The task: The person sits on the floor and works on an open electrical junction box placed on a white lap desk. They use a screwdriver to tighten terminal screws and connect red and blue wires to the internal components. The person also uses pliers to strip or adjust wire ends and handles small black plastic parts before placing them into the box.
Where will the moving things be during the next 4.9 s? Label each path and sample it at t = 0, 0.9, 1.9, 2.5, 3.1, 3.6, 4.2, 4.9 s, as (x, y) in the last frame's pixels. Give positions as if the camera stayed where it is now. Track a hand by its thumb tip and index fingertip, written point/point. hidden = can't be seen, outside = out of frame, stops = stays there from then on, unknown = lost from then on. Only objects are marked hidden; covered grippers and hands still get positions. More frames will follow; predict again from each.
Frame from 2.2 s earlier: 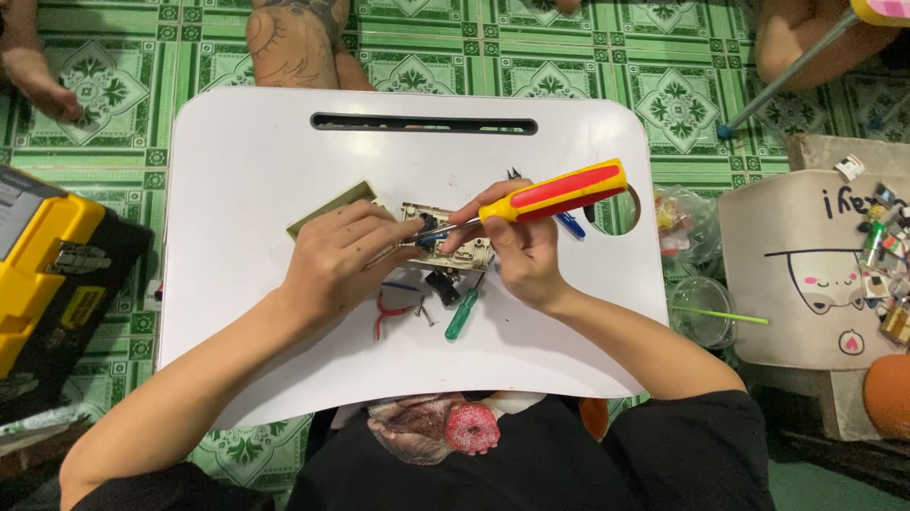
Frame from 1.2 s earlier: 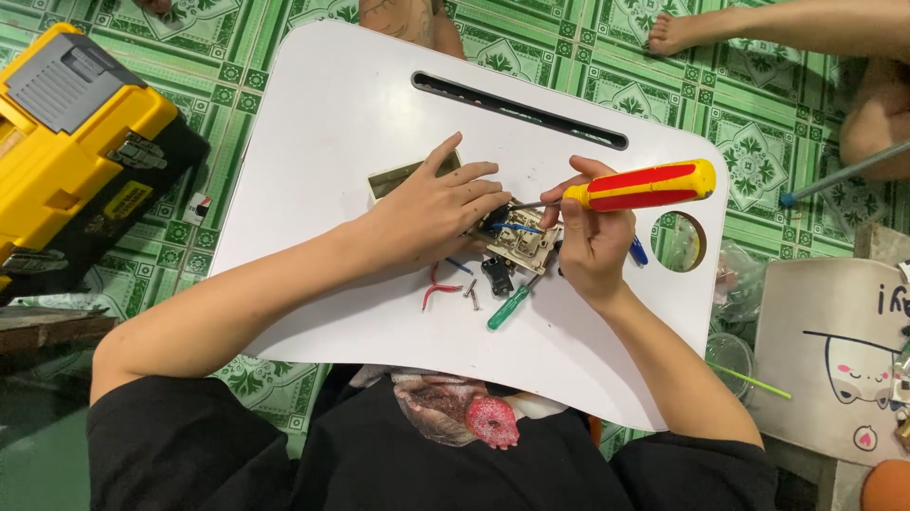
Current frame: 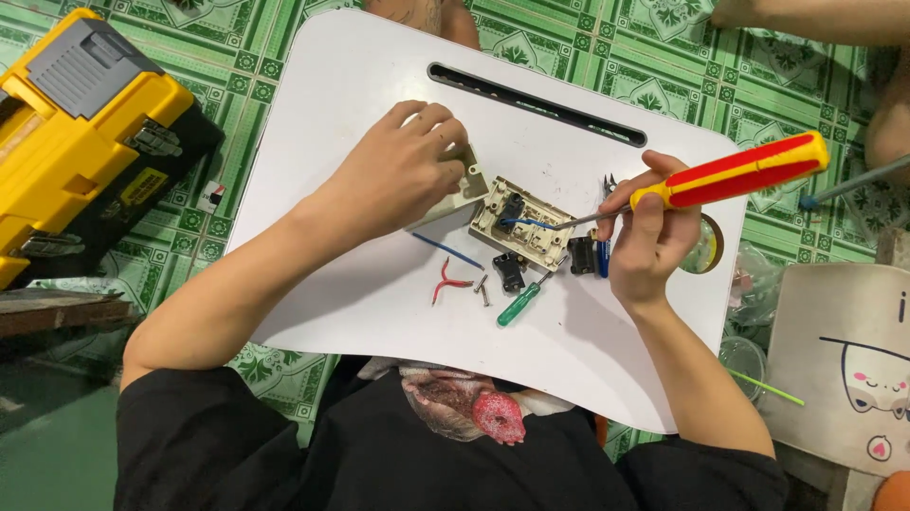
large yellow and red screwdriver: (711, 182) (697, 169) (702, 167) (702, 168) (693, 154) (711, 137) (636, 126) (763, 117)
empty beige junction box: (455, 189) (437, 169) (437, 153) (437, 154) (439, 156) (446, 144) (428, 147) (428, 147)
beige socket plate with blue wire: (522, 223) (522, 223) (522, 223) (522, 223) (522, 223) (522, 223) (541, 221) (535, 222)
left hand: (452, 179)/(456, 170) (412, 158)/(422, 147) (407, 152)/(412, 139) (408, 146)/(414, 135) (411, 147)/(414, 138) (433, 132)/(442, 128) (511, 227)/(532, 212) (500, 234)/(531, 211)
right hand: (662, 192)/(648, 159) (655, 181)/(642, 147) (656, 178)/(644, 144) (662, 178)/(648, 144) (634, 159)/(633, 141) (652, 163)/(653, 139) (636, 141)/(649, 116) (690, 121)/(739, 96)

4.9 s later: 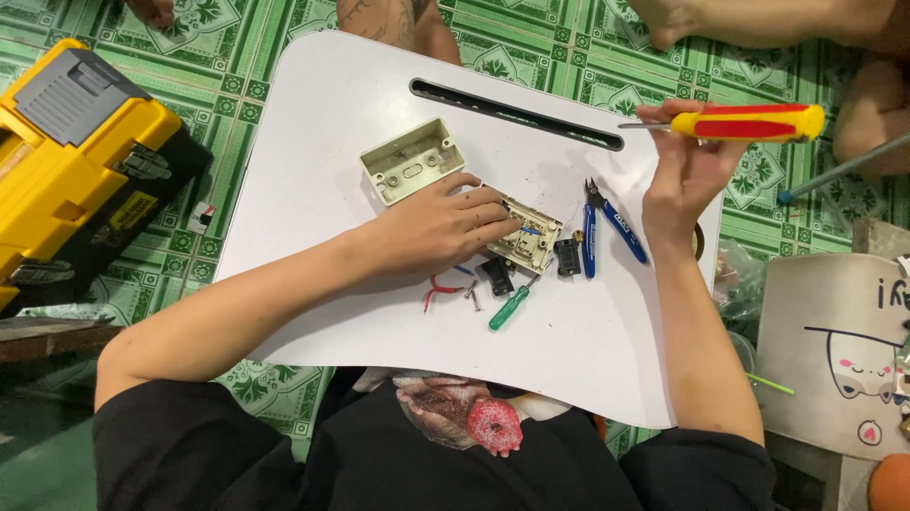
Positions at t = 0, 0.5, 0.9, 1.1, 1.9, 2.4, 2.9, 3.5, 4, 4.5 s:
large yellow and red screwdriver: (728, 124) (679, 120) (628, 128) (639, 132) (653, 143) (651, 140) (645, 148) stops
small green screwdriver: (516, 301) (516, 301) (516, 301) (516, 301) (516, 301) (516, 301) (516, 301) (516, 301) (497, 333) (511, 331)
left hand: (487, 244)/(515, 220) (483, 239)/(509, 222) (483, 238)/(508, 222) (484, 240)/(510, 221) (490, 241)/(517, 208) (487, 251)/(509, 207) (457, 234)/(497, 215) (475, 233)/(487, 215) (467, 223)/(477, 216) (457, 266)/(450, 265)
right hand: (663, 129)/(706, 104) (632, 138)/(656, 109) (616, 157)/(636, 99) (605, 135)/(622, 119) (677, 137)/(720, 108) (655, 139)/(677, 118) (597, 168)/(585, 173) (532, 298)/(536, 310) (508, 327)/(512, 325) (519, 318)/(525, 323)

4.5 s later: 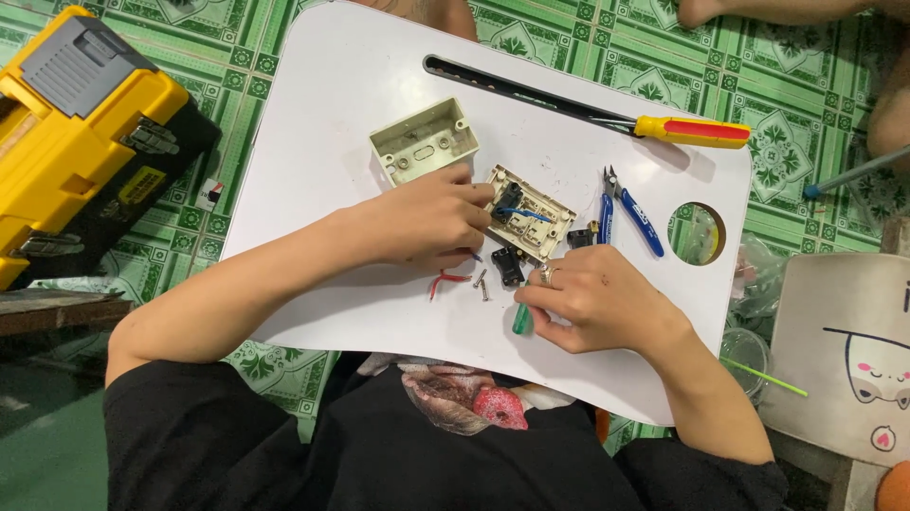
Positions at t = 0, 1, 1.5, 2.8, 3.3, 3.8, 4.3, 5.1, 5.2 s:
small green screwdriver: (525, 314) (606, 196) (589, 240) (541, 303) stops
twisted red wire: (442, 277) (442, 277) (444, 275) (533, 228) (533, 220) (549, 217) (552, 222) (551, 208) (549, 214)
left hand: (471, 246)/(464, 245) (497, 210)/(503, 204) (461, 260)/(460, 246) (498, 221)/(497, 226) (510, 224)/(514, 214) (514, 208)/(515, 191) (515, 214)/(530, 196) (497, 243)/(526, 173) (497, 242)/(525, 179)
right hand: (533, 301)/(539, 306) (593, 196)/(579, 175) (575, 217)/(563, 198) (545, 236)/(549, 246) (547, 224)/(537, 233) (538, 212)/(539, 211) (539, 221)/(542, 215) (538, 204)/(535, 201) (538, 210)/(536, 205)

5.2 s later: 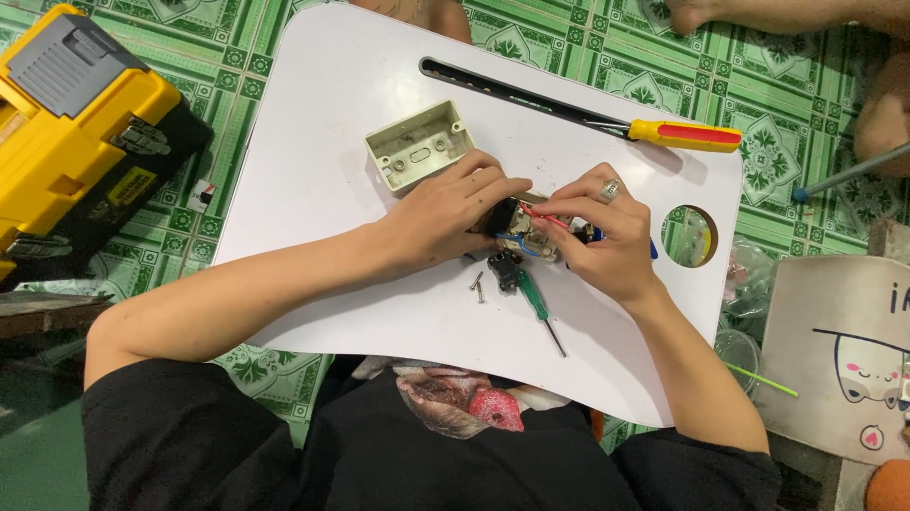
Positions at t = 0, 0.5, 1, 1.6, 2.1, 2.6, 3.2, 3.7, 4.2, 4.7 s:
small green screwdriver: (537, 305) (537, 305) (537, 305) (537, 305) (571, 258) (555, 247) (593, 199) (578, 215) stops
beige socket plate with blue wire: (518, 226) (516, 227) (527, 224) (523, 215) (526, 212) (519, 213) (530, 211) (520, 216) stops
twisted red wire: (547, 217) (543, 223) (540, 199) (525, 186) (532, 187) (524, 186) (528, 182) (529, 190) (526, 198) (526, 197)
left hand: (495, 245)/(524, 182) (503, 242)/(523, 192) (517, 237)/(518, 210) (505, 231)/(514, 200) (513, 230)/(526, 197) (506, 221)/(516, 198) (511, 223)/(522, 196) (509, 227)/(516, 200) (500, 231)/(516, 182) (496, 230)/(519, 182)
right hand: (536, 213)/(535, 208) (525, 215)/(527, 214) (528, 205)/(534, 192) (545, 287)/(565, 284) (568, 269)/(543, 233) (553, 250)/(553, 219) (576, 205)/(573, 198) (560, 204)/(558, 203) stops

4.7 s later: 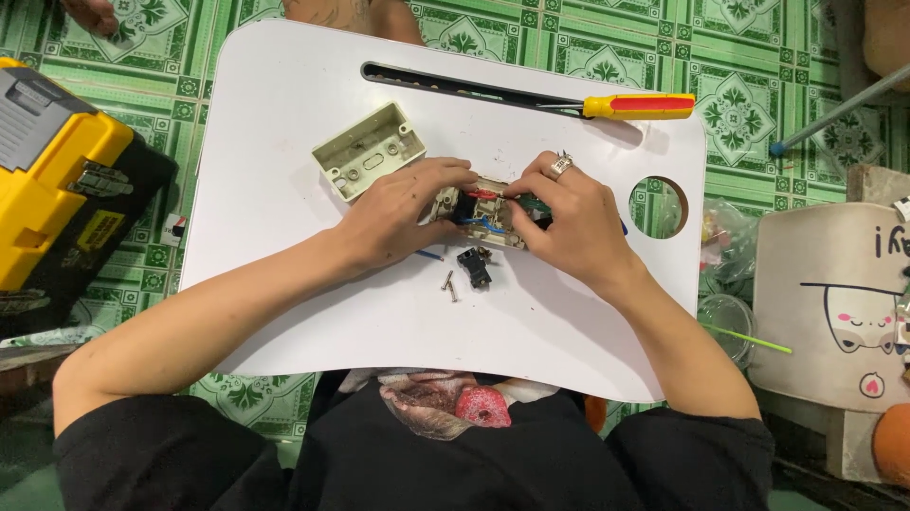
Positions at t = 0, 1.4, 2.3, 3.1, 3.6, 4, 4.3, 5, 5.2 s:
small green screwdriver: (530, 204) hidden hidden hidden (537, 222) (535, 219) (530, 214) (524, 219) (522, 219)
left hand: (458, 228)/(472, 178) (450, 222)/(477, 179) (453, 215)/(483, 180) (466, 223)/(473, 204) (467, 225)/(473, 202) (468, 226)/(474, 201) (469, 231)/(473, 202) (459, 198)/(468, 192) (459, 199)/(464, 195)

